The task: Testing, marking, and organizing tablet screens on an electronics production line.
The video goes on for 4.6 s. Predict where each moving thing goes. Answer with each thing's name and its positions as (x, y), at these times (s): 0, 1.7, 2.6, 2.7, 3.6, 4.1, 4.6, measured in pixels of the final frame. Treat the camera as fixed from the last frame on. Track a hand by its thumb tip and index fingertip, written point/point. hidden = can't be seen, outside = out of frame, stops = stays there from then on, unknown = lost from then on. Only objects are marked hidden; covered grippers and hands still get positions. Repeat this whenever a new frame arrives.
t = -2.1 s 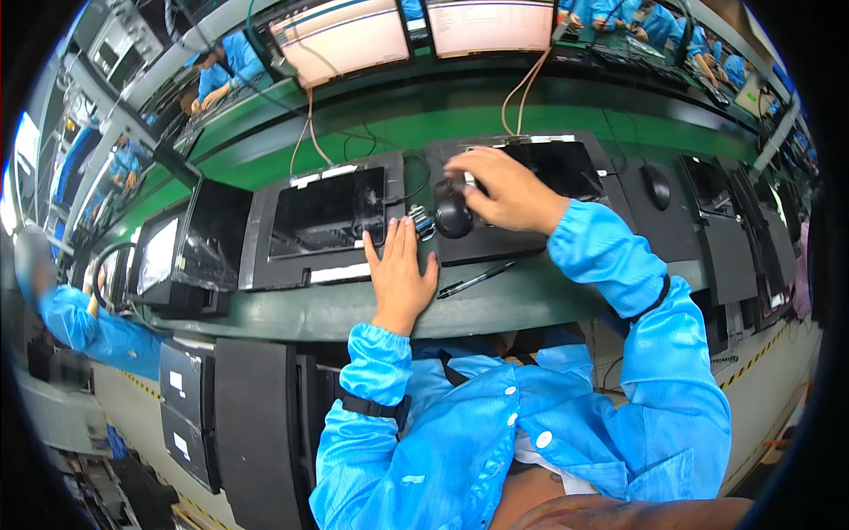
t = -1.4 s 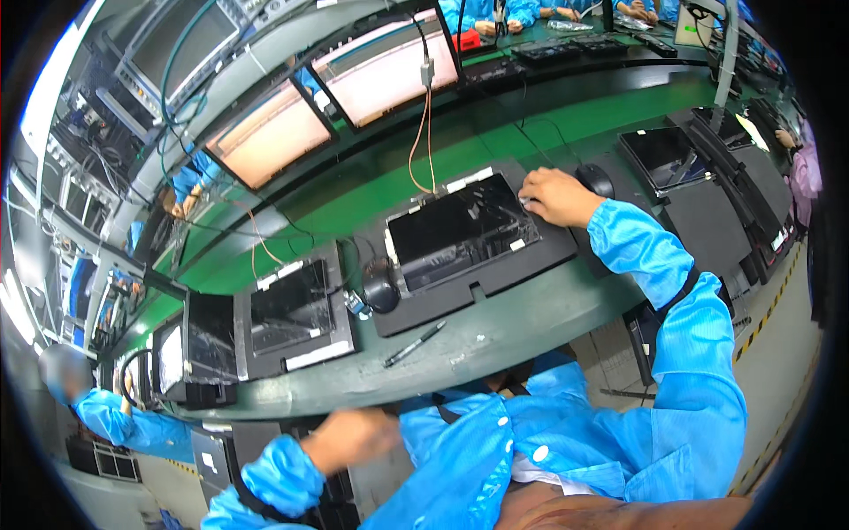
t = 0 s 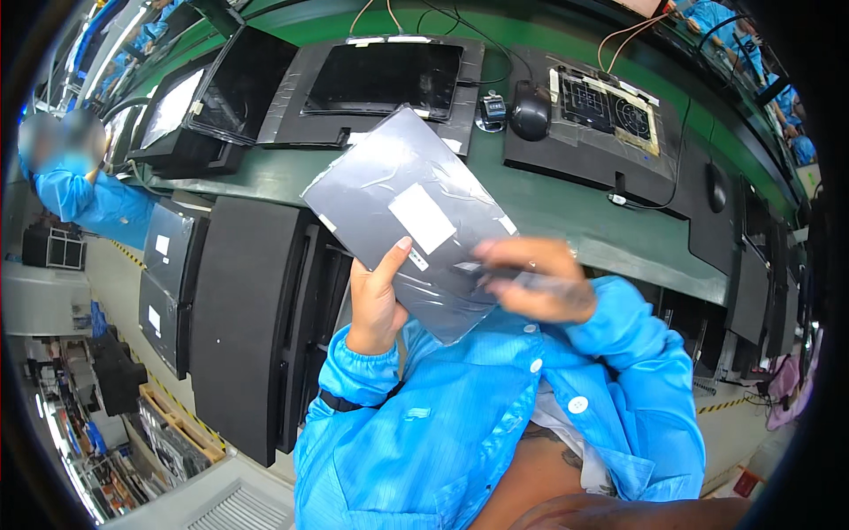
tablet with grey labelled back: (409, 223) (233, 273) (243, 267) stops
black tablet screen: hidden hidden (777, 193) (774, 182) (414, 158) (423, 156) (436, 130)
black marker pen: (517, 277) (557, 209) (570, 204) stops
left hand: (406, 240)/(405, 216) (228, 317)/(211, 279) (610, 265)/(621, 233) (632, 273)/(647, 201) (337, 194)/(365, 164) (347, 191)/(373, 161) (373, 160)/(391, 146)
right hand: (498, 294)/(482, 260) (578, 219)/(580, 191) (771, 227)/(780, 220) (765, 226)/(779, 218) (703, 178)/(714, 169) (713, 177)/(725, 167) (618, 223)/(624, 207)

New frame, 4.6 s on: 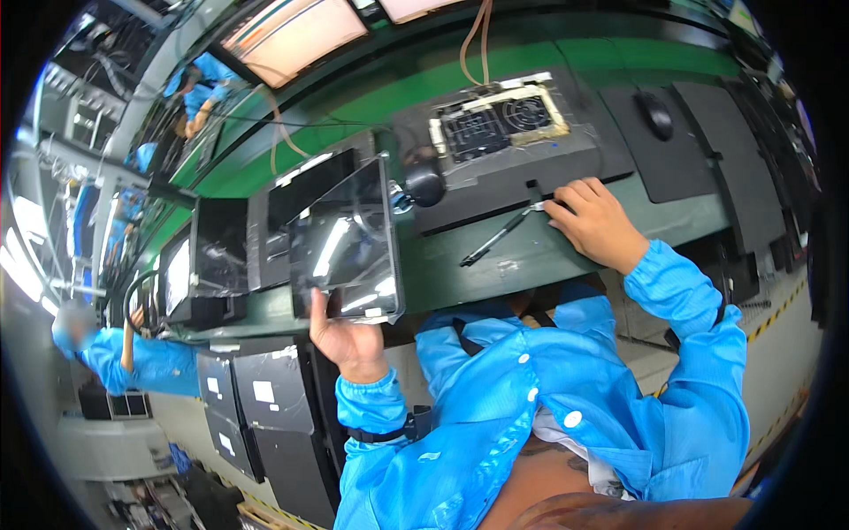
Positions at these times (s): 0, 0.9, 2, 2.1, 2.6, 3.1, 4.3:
black tablet screen: (348, 245) (373, 251) (515, 126) stops
black cable with white plug: (541, 207) (466, 244) (587, 109) stops
left hand: (312, 292)/(321, 274) (351, 294)/(355, 273) (491, 192)/(447, 133) (490, 192)/(447, 136) (487, 178)/(457, 144) (490, 179)/(461, 146) (300, 216)/(305, 212)
right hand: (556, 225)/(552, 209) (482, 255)/(473, 239) (570, 116)/(566, 126) (571, 133)/(579, 129) (577, 155)/(575, 125) (571, 160)/(577, 126) (336, 196)/(330, 163)

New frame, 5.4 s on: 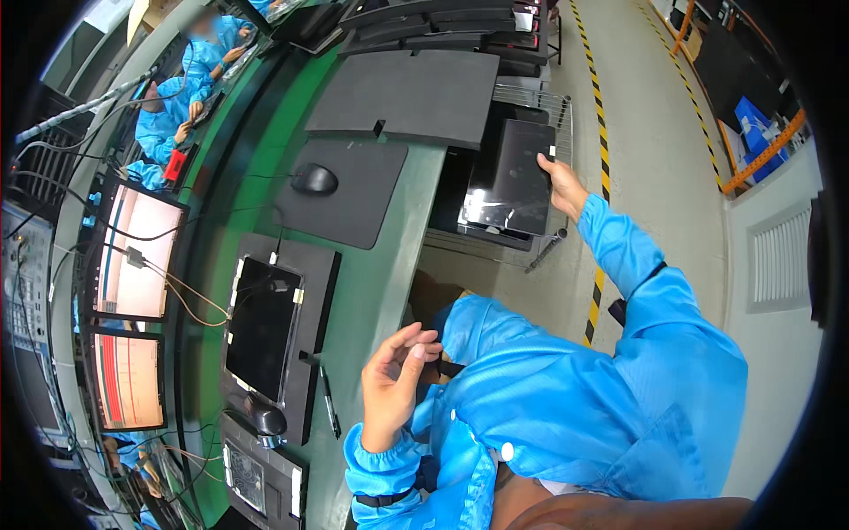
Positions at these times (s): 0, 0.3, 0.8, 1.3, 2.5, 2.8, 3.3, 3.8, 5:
black tablet screen: (511, 179) (500, 176) (497, 192) (497, 192) hidden hidden hidden hidden hidden
black tablet screen: hidden hidden hidden hidden hidden hidden (292, 60) (314, 520) (321, 519)
notched black foam sheet: (405, 97) (405, 97) (411, 97) (567, 147) (499, 170) (475, 178) stops
left hand: (418, 348)/(417, 323) (371, 395)/(365, 376) (394, 393)/(390, 386) (413, 375)/(413, 365) (409, 361)/(402, 348) (404, 355)/(396, 342) (321, 389)/(297, 351) (333, 523)/(318, 516) outside/(329, 521)
right hand: (537, 155)/(529, 158) (520, 136)/(535, 138) (493, 68)/(488, 75) (639, 177)/(623, 177) outside outside (388, 38)/(370, 40) (255, 422)/(246, 404) (258, 471)/(250, 480)

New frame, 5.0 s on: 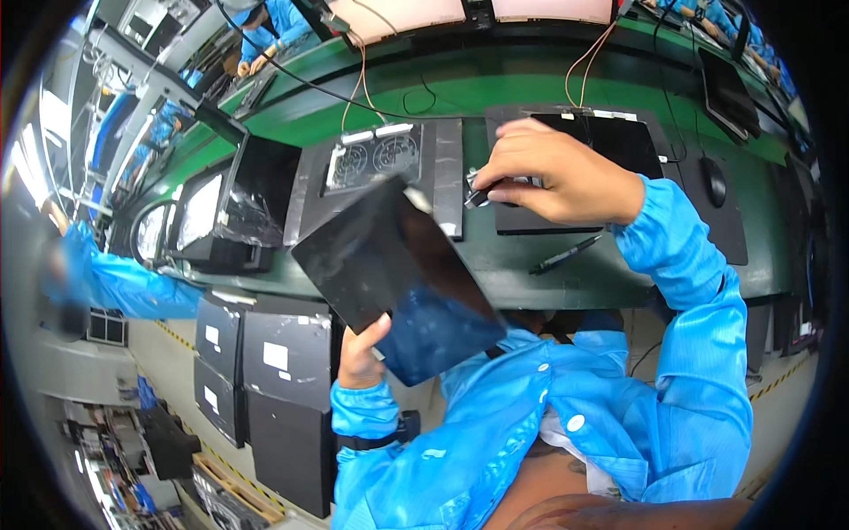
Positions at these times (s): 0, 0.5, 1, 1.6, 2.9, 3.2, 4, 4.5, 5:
black tablet screen: (395, 281) (463, 351) (463, 356) (437, 259) (383, 171) stops
black cable with black plug: (475, 199) (494, 304) (487, 313) hidden (453, 162) stops
left hand: (388, 321)/(389, 288) (439, 387)/(440, 359) (438, 388)/(439, 358) (385, 289)/(370, 269) (382, 214)/(337, 208) (364, 242)/(342, 228) (528, 280)/(526, 258) (500, 278)/(496, 258) (489, 278)/(486, 259)
right hand: (502, 200)/(483, 190) (529, 287)/(502, 297) (524, 297)/(496, 303) (476, 226)/(466, 215) (442, 262)/(439, 231) (486, 310)/(490, 300) (486, 297)/(498, 296) stops

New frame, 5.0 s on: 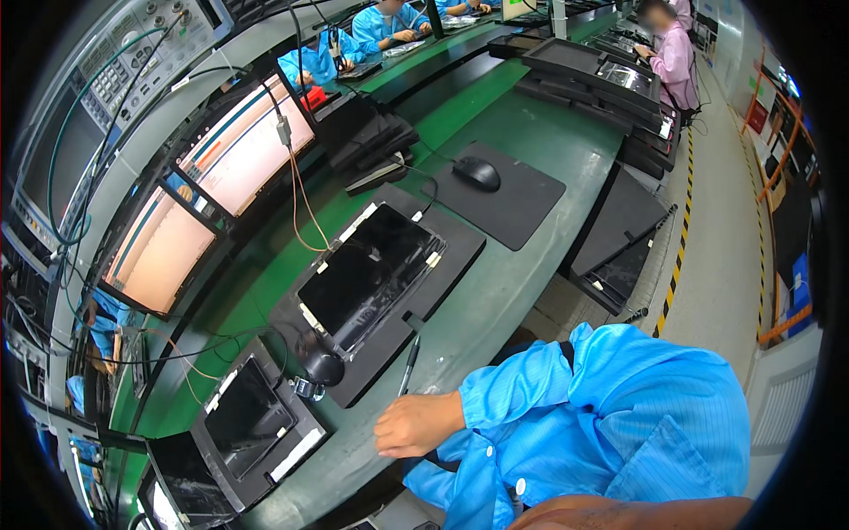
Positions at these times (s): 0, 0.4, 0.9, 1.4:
left hand: (355, 457)/(336, 452) (338, 486)/(317, 484) (316, 435)/(311, 431) (311, 448)/(315, 435)

